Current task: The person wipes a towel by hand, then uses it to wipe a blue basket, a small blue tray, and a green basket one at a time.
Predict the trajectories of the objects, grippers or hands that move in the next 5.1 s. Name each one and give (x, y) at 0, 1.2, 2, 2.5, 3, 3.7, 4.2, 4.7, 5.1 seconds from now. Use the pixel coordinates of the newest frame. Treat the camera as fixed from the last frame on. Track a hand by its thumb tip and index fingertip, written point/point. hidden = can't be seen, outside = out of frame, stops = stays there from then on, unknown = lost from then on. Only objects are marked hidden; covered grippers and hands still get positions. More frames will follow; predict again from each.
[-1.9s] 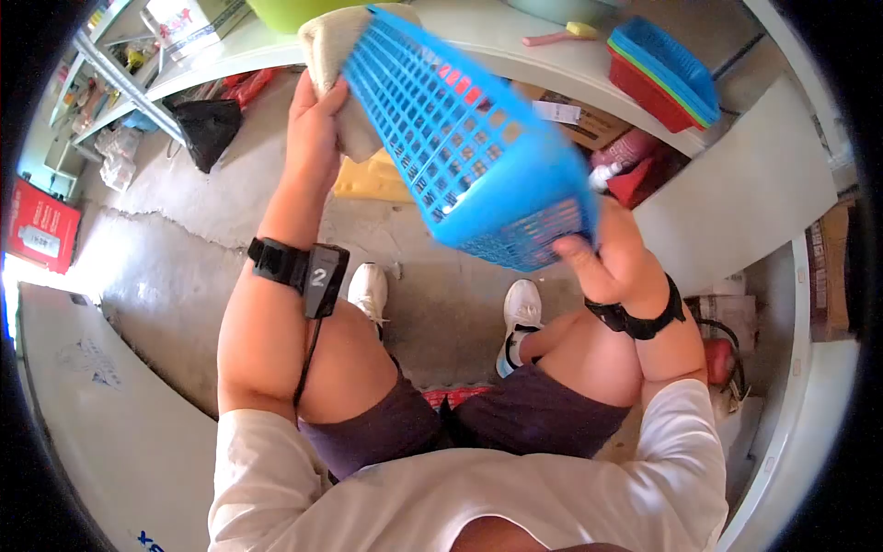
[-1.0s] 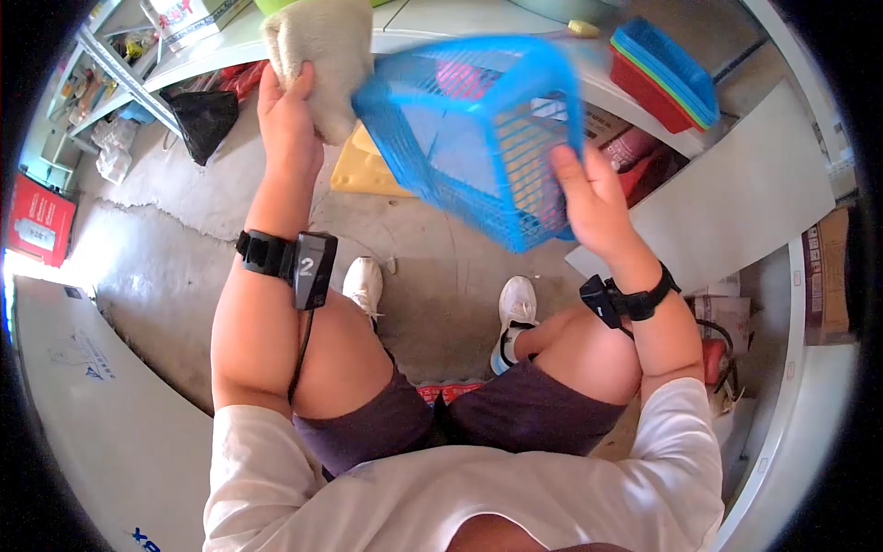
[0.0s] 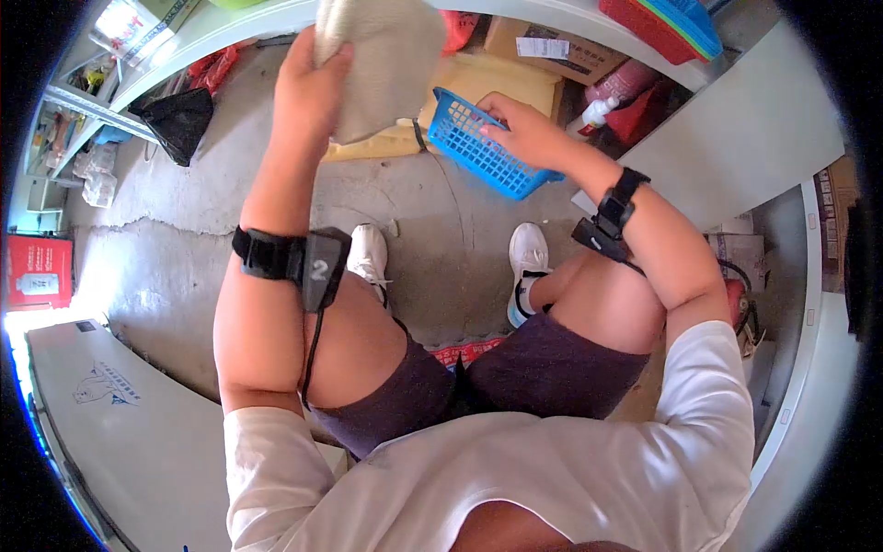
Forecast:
folded cream towel: (378, 62) (384, 75) (410, 64) (426, 58) (418, 60) (427, 55) (380, 41) (418, 108) (414, 70)
blue mesh basket: (490, 145) (501, 95) (517, 82) stops
blue mesh basket: (683, 17) (683, 17) (683, 17) (683, 17) outside hidden (465, 37) outside (433, 90)
left hand: (350, 49)/(343, 30) (359, 60)/(353, 49) (382, 52)/(378, 42) (397, 53)/(392, 36) (390, 55)/(387, 37) (393, 42)/(394, 31) (335, 23)/(342, 2) (409, 45)/(427, 34) (422, 47)/(442, 47)
right hand: (482, 128)/(482, 119) (543, 146)/(538, 120) (512, 85)/(510, 75) (652, 5)/outside (658, 5)/outside outside (513, 206)/(482, 185) (502, 155)/(473, 129) (484, 247)/(456, 235)

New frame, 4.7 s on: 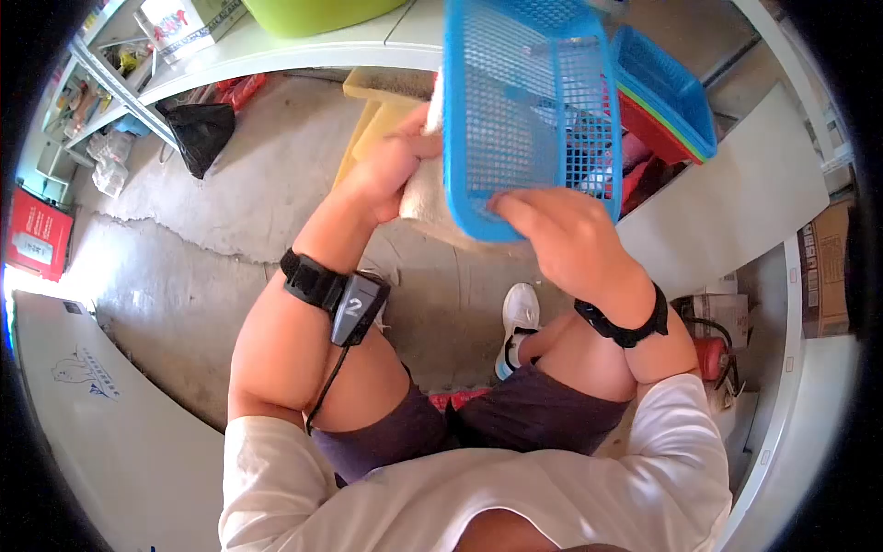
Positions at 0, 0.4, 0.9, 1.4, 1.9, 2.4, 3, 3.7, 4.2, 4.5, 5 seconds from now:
folded cream towel: (448, 179) (452, 147) (476, 127) (560, 169) (474, 81) (380, 26) (415, 43) (383, 66) (500, 97) (428, 97) (469, 154)
blue mesh basket: (531, 103) (469, 168) (468, 168) (515, 144) (440, 154) (442, 183) (475, 187) (516, 177) (535, 189) (502, 190) (531, 178)
left hand: (450, 123)/(463, 112) (463, 129)/(475, 128) (434, 107)/(458, 109) (475, 153)/(490, 149) (407, 105)/(421, 92) (327, 76)/(327, 54) (349, 93)/(356, 74) (367, 88)/(351, 55) (476, 148)/(471, 98) (427, 126)/(409, 84) (475, 164)/(461, 125)
right hand: (518, 233)/(499, 210) (497, 307)/(477, 296) (516, 307)/(500, 300) (532, 304)/(530, 291) (519, 304)/(510, 299) (527, 302)/(515, 299) (557, 306)/(539, 303) (527, 227)/(527, 205) (534, 193)/(537, 172) (517, 232)/(516, 210) (524, 193)/(529, 176)

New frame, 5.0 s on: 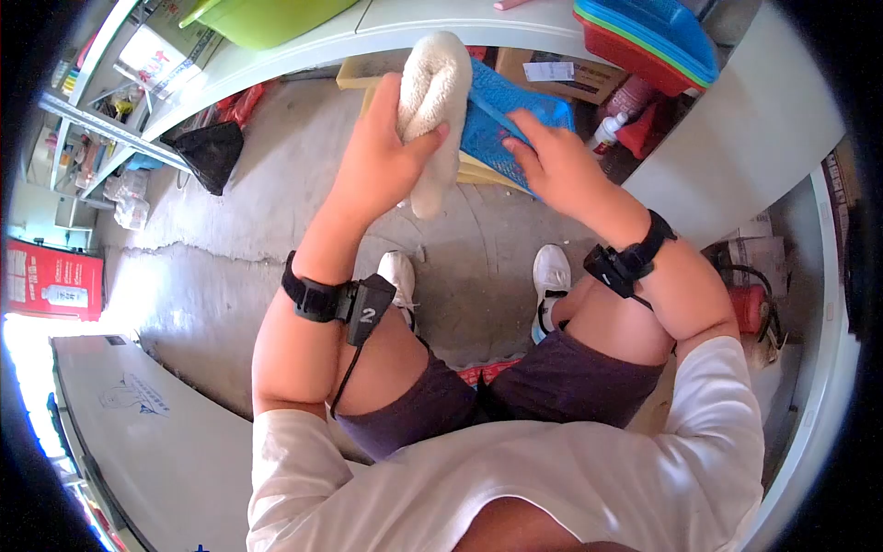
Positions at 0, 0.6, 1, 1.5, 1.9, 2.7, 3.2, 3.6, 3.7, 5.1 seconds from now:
folded cream towel: (435, 117) (506, 152) (511, 149) (413, 121) (414, 125) (422, 129) (438, 124) (434, 124) (435, 123) (383, 84)
blue mesh basket: (499, 127) (537, 240) (553, 213) (511, 140) (513, 137) (519, 122) stops
blue mesh basket: (651, 28) (651, 28) (651, 28) (651, 28) (651, 28) (651, 28) (651, 28) outside outside (400, 81)
left hand: (441, 125)/(421, 91) (455, 207)/(489, 198) (462, 198)/(502, 182) (408, 121)/(391, 95) (407, 126)/(394, 103) (410, 129)/(400, 106) (424, 132)/(412, 104) (424, 133)/(409, 101) (423, 132)/(410, 100) (359, 83)/(379, 66)
right hand: (507, 146)/(508, 128) (519, 121)/(492, 126) (528, 111)/(502, 109) (535, 158)/(519, 140) (564, 142)/(560, 129) (556, 125)/(553, 116) (652, 37)/(658, 16) (666, 28)/(666, 22) (679, 25)/(681, 18) (521, 188)/(503, 180)

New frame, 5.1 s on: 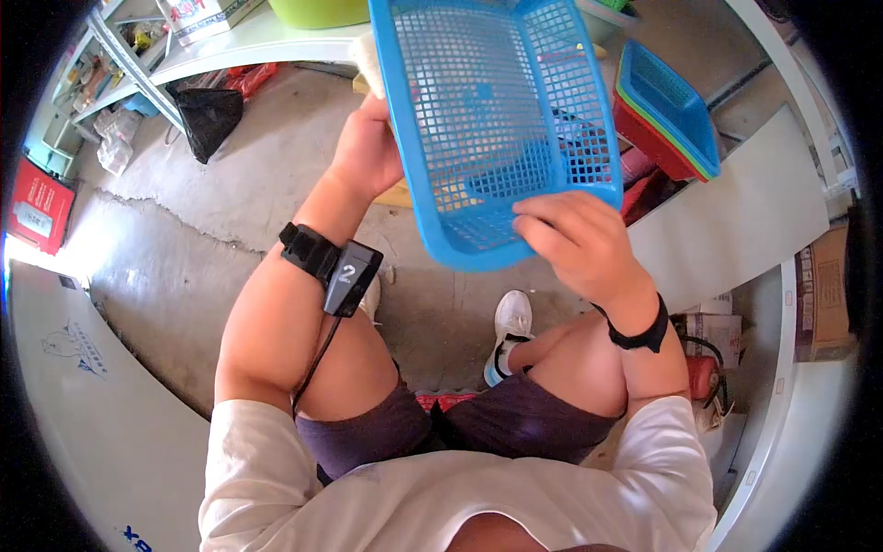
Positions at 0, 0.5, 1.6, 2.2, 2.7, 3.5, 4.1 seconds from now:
folded cream towel: (428, 103) (435, 114) (424, 120) (440, 137) (479, 201) (494, 235) (369, 94)
blue mesh basket: (494, 117) (488, 136) (469, 156) (454, 171) (544, 121) (529, 108) (491, 106)
left hand: (408, 95)/(428, 85) (395, 97)/(418, 84) (394, 77)/(434, 86) (401, 89)/(428, 88) (480, 144)/(495, 128) (483, 155)/(496, 153) (353, 77)/(378, 65)
right hand: (537, 236)/(527, 226) (527, 251)/(515, 238) (510, 291)/(493, 277) (515, 305)/(496, 291) (547, 267)/(541, 247) (554, 233)/(551, 213) (560, 224)/(541, 207)

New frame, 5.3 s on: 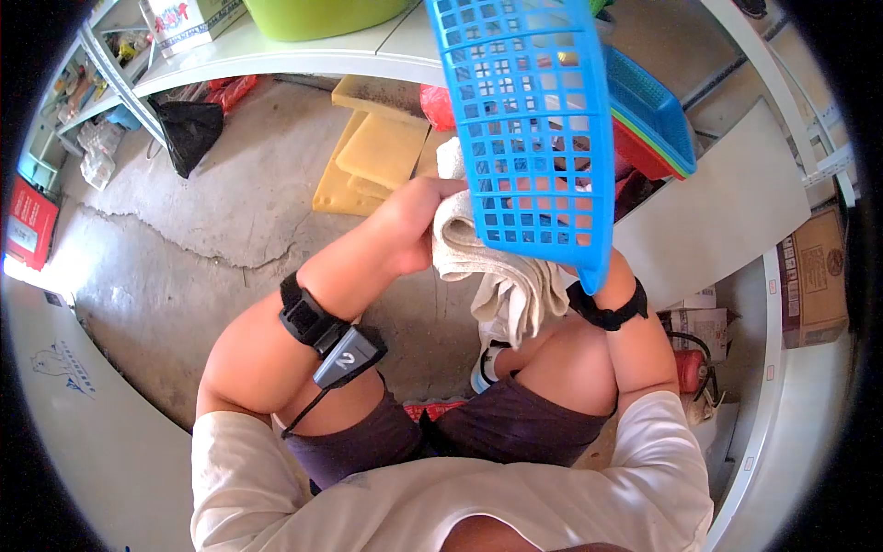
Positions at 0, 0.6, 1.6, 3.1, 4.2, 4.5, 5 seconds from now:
folded cream towel: (494, 255) (454, 222) (414, 155) (368, 135) (368, 165) (375, 166) (379, 163)
blue mesh basket: (527, 124) (559, 87) (533, 146) (477, 199) (516, 187) (514, 186) (510, 182)
left hand: (470, 184)/(498, 193) (435, 151)/(463, 155) (419, 135)/(416, 120) (343, 110)/(359, 107) (357, 132)/(361, 130) (364, 132)/(368, 131) (371, 134)/(374, 131)
right hand: (525, 231)/(515, 201) (548, 203)/(521, 172) (532, 248)/(499, 220) (544, 267)/(531, 253) (563, 205)/(556, 185) (565, 196)/(563, 173) (552, 216)/(554, 197)

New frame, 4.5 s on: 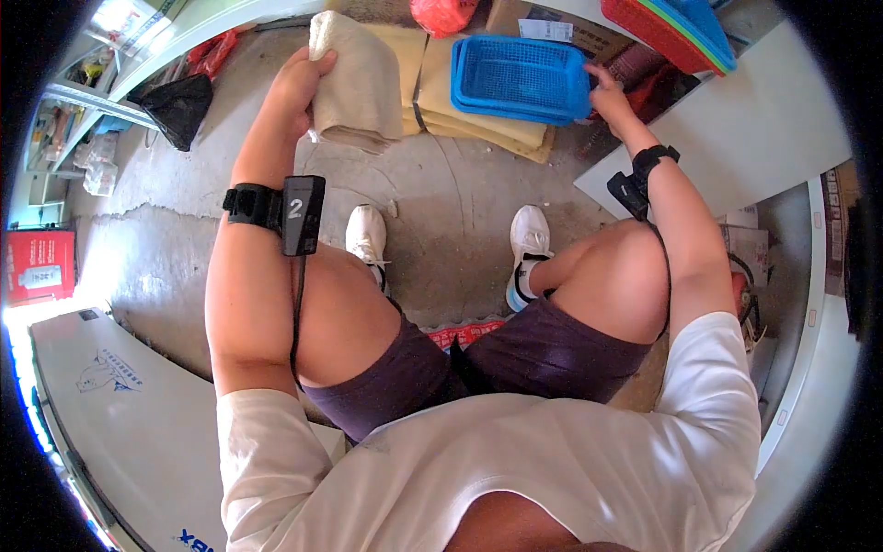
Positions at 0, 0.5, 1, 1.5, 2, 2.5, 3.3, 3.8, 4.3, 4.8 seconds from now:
folded cream towel: (356, 83) (360, 79) (362, 80) (374, 72) (391, 67) (390, 69) (398, 34) (394, 21) (358, 27) (392, 80)
blue mesh basket: (520, 77) (516, 75) (501, 68) (501, 68) (501, 68) (501, 68) (501, 68) (501, 68) (501, 68) hidden
blue mesh basket: (694, 25) (694, 25) (694, 25) (694, 25) (694, 25) outside outside (382, 15) (373, 46) outside
left hand: (334, 51)/(341, 49) (343, 51)/(348, 48) (348, 49)/(352, 46) (362, 46)/(361, 42) (379, 42)/(380, 35) (380, 41)/(380, 36) (345, 0)/outside outside (282, 2)/outside (375, 14)/outside
right hand: (589, 92)/(583, 68) (576, 115)/(577, 95) (566, 117)/(571, 105) (544, 88)/(535, 79) (669, 6)/outside outside (568, 65)/(545, 51) (503, 148)/(482, 135) (500, 170)/(476, 160) (532, 112)/(504, 94)

